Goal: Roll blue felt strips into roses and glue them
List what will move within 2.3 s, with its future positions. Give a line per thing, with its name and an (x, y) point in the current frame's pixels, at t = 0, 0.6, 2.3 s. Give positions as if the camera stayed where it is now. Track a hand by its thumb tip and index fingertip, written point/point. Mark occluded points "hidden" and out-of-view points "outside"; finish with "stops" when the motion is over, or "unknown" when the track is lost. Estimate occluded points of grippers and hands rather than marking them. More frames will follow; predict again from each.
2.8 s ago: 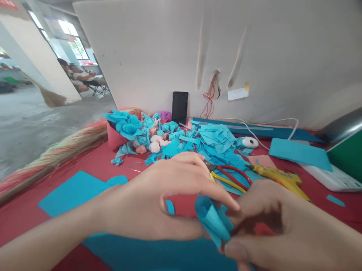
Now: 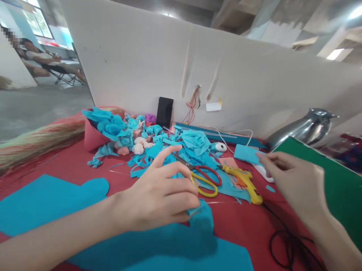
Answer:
blue felt rose: (195, 212) (190, 192) (215, 146)
yellow hot glue gun: (244, 181) (252, 177) (275, 169)
left hand: (198, 205)/(196, 206) (193, 194)/(191, 193) (219, 145)/(217, 143)

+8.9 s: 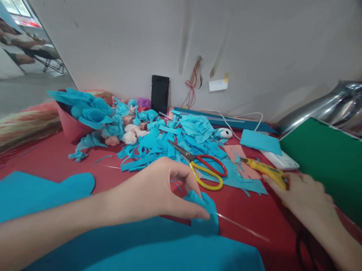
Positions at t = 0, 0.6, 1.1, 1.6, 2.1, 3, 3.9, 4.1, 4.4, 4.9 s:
blue felt rose: (197, 202) (209, 210) (210, 212) (210, 216) (208, 204) (210, 183) (205, 186) (206, 185) (209, 188) (208, 191)
yellow hot glue gun: (270, 173) (283, 184) stops
left hand: (210, 219)/(193, 206) (201, 202)/(204, 229) (206, 200)/(208, 226) (205, 212)/(212, 220) (207, 207)/(219, 207) (210, 197)/(221, 173) (212, 201)/(222, 177) (210, 196)/(220, 172) (216, 206)/(215, 187) (221, 212)/(221, 209)
right hand: (268, 169)/(280, 170) (219, 210)/(211, 206) (216, 221)/(216, 233) (217, 216)/(220, 230) (218, 208)/(219, 221) (221, 191)/(223, 211) (208, 198)/(210, 212) (210, 202)/(211, 210) (218, 204)/(219, 219) (212, 192)/(203, 196)

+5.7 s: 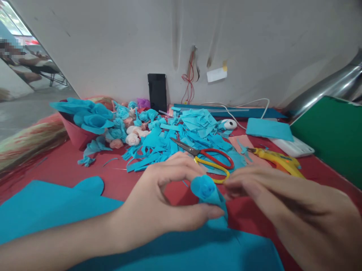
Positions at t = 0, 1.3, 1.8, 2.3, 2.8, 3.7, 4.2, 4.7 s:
blue felt rose: (208, 192) (194, 168) (192, 158) (195, 164) (189, 163) (223, 225) (230, 219) (236, 210)
left hand: (222, 214)/(214, 205) (209, 184)/(200, 188) (203, 168)/(188, 179) (205, 176)/(198, 182) (205, 178)/(204, 177) (213, 214)/(219, 212) (219, 227)/(208, 190) (214, 198)/(220, 200)

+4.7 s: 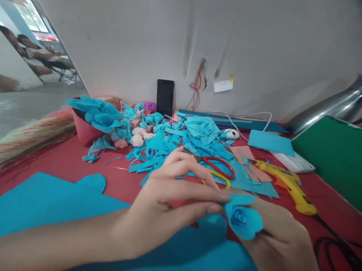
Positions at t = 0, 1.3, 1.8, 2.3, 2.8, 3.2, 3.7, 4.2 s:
blue felt rose: (242, 218) (235, 225) (230, 225) (214, 203) (213, 199) (214, 198) (212, 200) (210, 201)
left hand: (222, 204)/(228, 207) (229, 225)/(230, 214) (227, 231)/(227, 219) (224, 222)/(225, 211) (222, 218)/(222, 205) (219, 213)/(220, 206) (219, 213)/(223, 205) (215, 214)/(223, 204)

